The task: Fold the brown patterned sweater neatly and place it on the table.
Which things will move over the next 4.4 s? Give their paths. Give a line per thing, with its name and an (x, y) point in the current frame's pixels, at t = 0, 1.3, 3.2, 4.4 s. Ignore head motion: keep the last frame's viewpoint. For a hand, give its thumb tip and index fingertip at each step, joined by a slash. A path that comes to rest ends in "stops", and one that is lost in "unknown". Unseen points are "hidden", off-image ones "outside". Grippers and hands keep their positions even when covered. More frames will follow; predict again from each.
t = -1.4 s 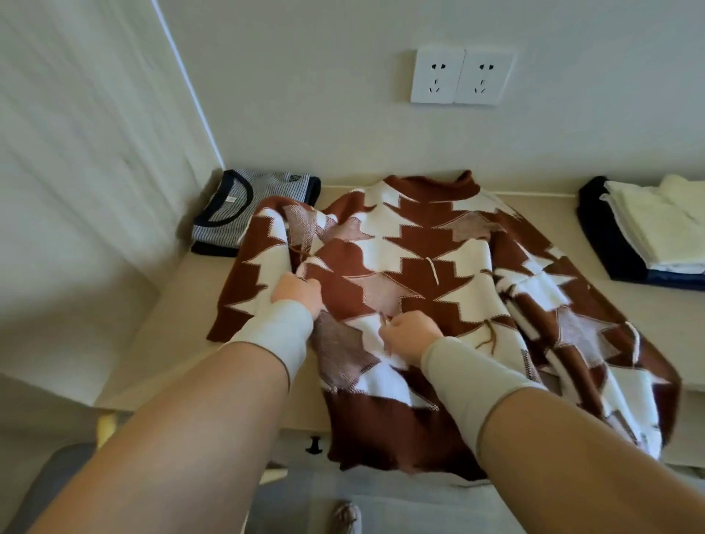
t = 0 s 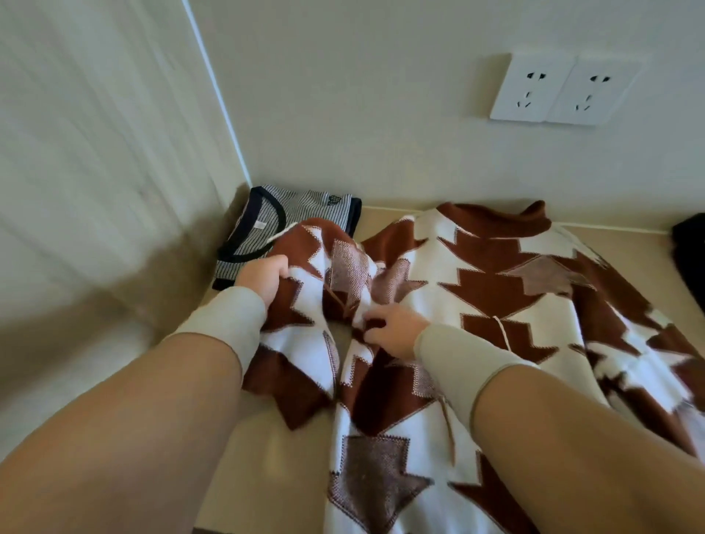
brown and white patterned sweater: (485, 347) (570, 402) (550, 394) (531, 381)
left hand: (288, 271)/(284, 278) (531, 417)/(460, 414) (469, 393)/(458, 335) (495, 334)/(472, 329)
right hand: (363, 330)/(360, 319) (597, 314)/(624, 281) (637, 314)/(620, 306) (527, 312)/(545, 298)

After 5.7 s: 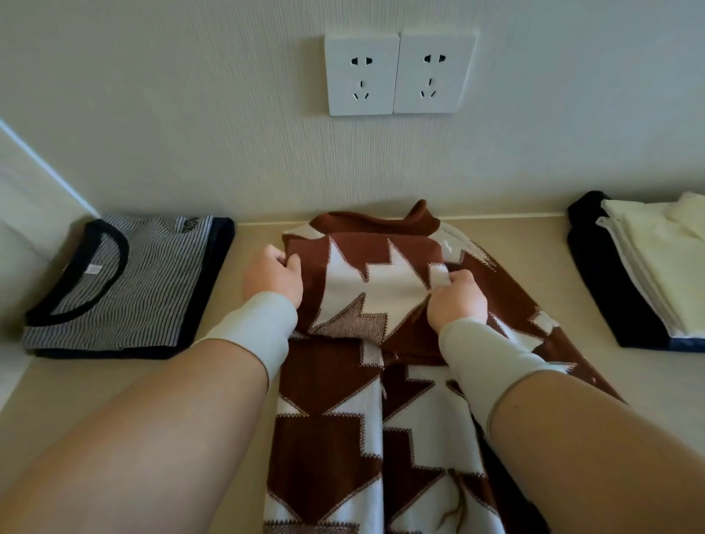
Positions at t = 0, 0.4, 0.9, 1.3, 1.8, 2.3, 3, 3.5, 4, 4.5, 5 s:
brown and white patterned sweater: (386, 369) (387, 364) (382, 365) (365, 367) (370, 361) (376, 375) (461, 439) (477, 531) (378, 477) (382, 457) outside
left hand: (292, 255)/(285, 263) (317, 309)/(308, 317) (293, 280)/(273, 299) (268, 273)/(246, 277) (355, 303)/(336, 267) (359, 318)/(330, 273) (535, 409)/(504, 378) (478, 404)/(453, 401) (377, 436)/(376, 451) outside/(472, 477) outside
right hand: (452, 286)/(452, 280) (441, 287)/(450, 294) (425, 284)/(443, 294) (411, 291)/(416, 296) (365, 301)/(383, 273) (456, 322)/(451, 298) (670, 441)/(645, 424) (572, 433)/(591, 447) (468, 501)/(480, 440) (649, 524)/(659, 528) outside

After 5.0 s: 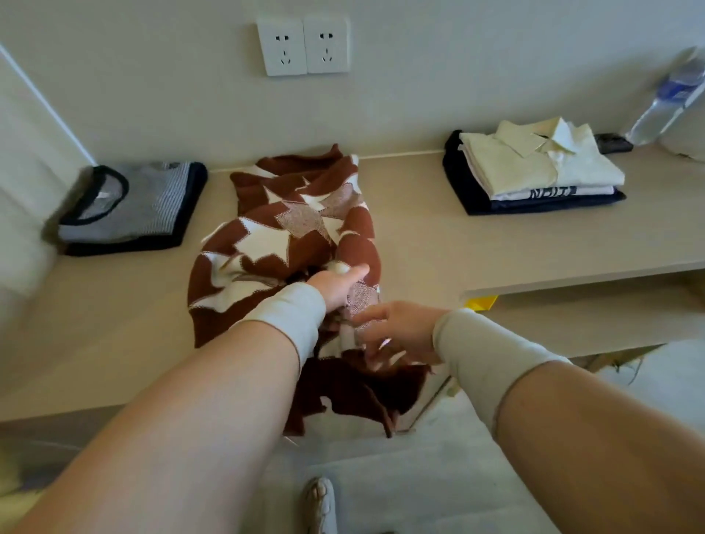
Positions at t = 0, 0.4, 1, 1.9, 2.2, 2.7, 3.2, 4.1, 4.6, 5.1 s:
brown and white patterned sweater: (308, 275) (306, 280) (311, 272) (306, 244) (304, 250) (294, 235) (305, 241) (311, 245) (309, 242) (305, 240)
left hand: (371, 269)/(358, 288) (331, 337)/(322, 342) (299, 238)/(293, 240) (240, 166)/(233, 151) (268, 195)/(256, 181) (231, 180)/(230, 191) (263, 191)/(255, 193) (292, 176)/(273, 199) (285, 175)/(284, 173) (269, 168)/(265, 182)
right hand: (363, 342)/(349, 331) (373, 346)/(383, 354) (365, 255)/(367, 256) (322, 215)/(321, 209) (311, 222)/(308, 202) (280, 192)/(281, 189) (321, 180)/(330, 206) (347, 193)/(375, 194) (364, 197)/(395, 200) (349, 193)/(354, 201)

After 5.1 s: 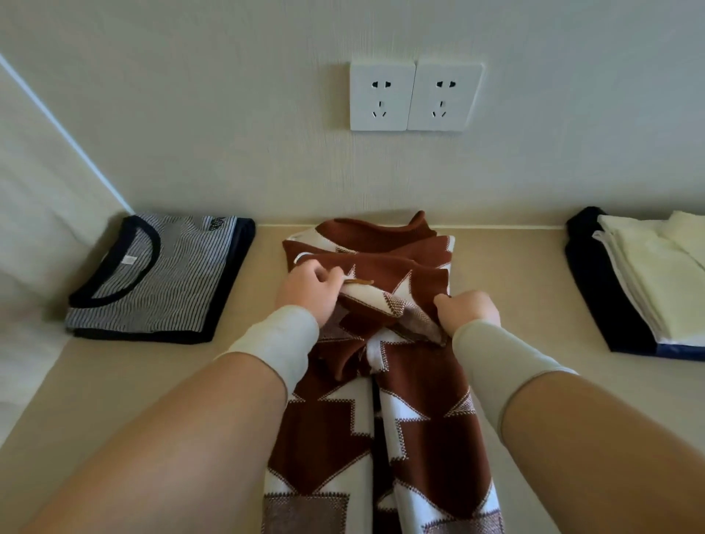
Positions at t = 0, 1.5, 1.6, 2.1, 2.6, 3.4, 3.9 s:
left hand: (338, 267)/(329, 282) (300, 281)/(293, 309) (317, 275)/(305, 308) (304, 267)/(298, 289) (306, 260)/(299, 272) (330, 252)/(307, 241) (326, 269)/(321, 244)
right hand: (441, 303)/(448, 319) (446, 295)/(440, 309) (446, 287)/(441, 310) (459, 294)/(460, 302) (428, 283)/(434, 296) (454, 280)/(455, 283) (379, 292)/(392, 274)

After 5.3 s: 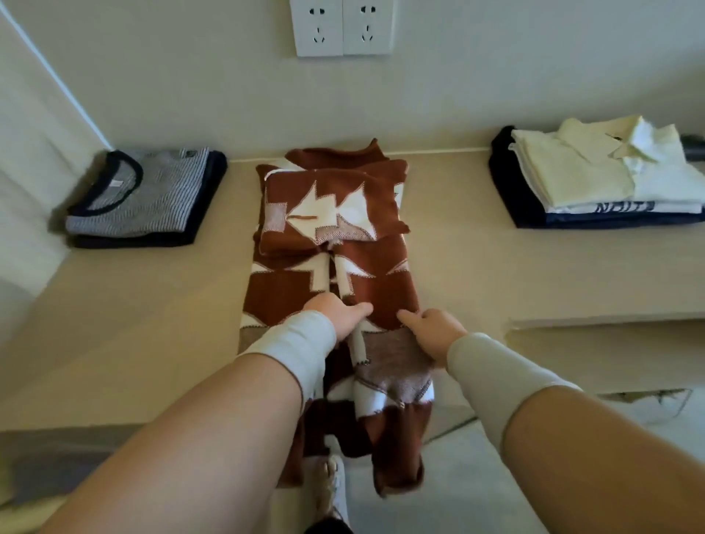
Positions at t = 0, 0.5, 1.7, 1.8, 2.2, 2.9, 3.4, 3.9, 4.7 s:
brown and white patterned sweater: (336, 286) (340, 302) (329, 313) (327, 314) (328, 313) (327, 276) (326, 278) (330, 268) (328, 200)
left hand: (373, 308)/(344, 322) (409, 328)/(416, 348) (257, 380)/(233, 387) (279, 387)/(267, 401) (276, 435)/(260, 442) (286, 324)/(252, 321) (308, 340)/(294, 340) (273, 369)/(308, 321) (265, 125)/(260, 154)
right hand: (395, 312)/(405, 332) (424, 358)/(431, 374) (405, 386)/(434, 373) (382, 391)/(396, 398) (373, 432)/(395, 437) (390, 333)/(418, 319) (413, 317)/(426, 315) (387, 355)/(371, 318) (408, 142)/(408, 138)

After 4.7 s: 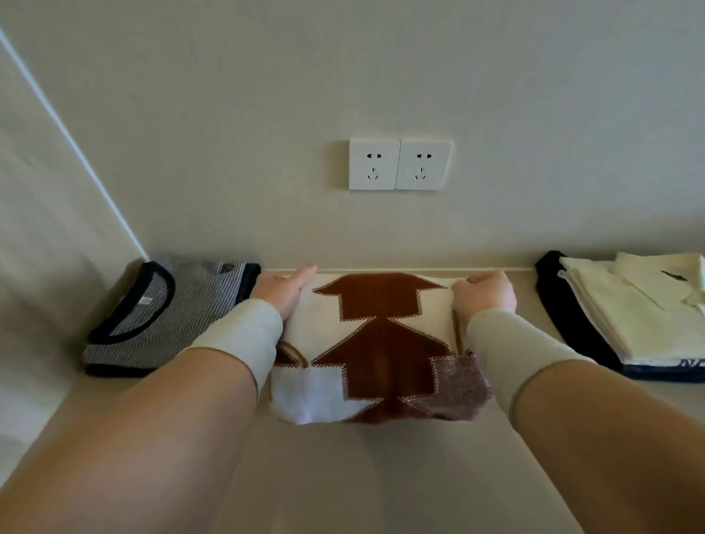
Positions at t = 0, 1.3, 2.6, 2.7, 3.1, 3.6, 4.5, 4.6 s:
brown and white patterned sweater: (380, 347) (371, 326) (370, 320) (371, 320) (371, 321) (368, 324) (384, 337) (386, 335)
left hand: (318, 268)/(306, 289) (363, 296)/(350, 275) (397, 328)/(374, 304) (397, 327)/(374, 304) (404, 328)/(374, 303) (322, 324)/(297, 329) (289, 312)/(289, 323) (298, 298)/(295, 307)
right hand: (470, 287)/(469, 283) (371, 298)/(374, 283) (432, 315)/(429, 314) (432, 312)/(430, 313) (451, 325)/(462, 340) (382, 311)/(395, 297) (351, 301)/(370, 284) (356, 302)/(372, 284)

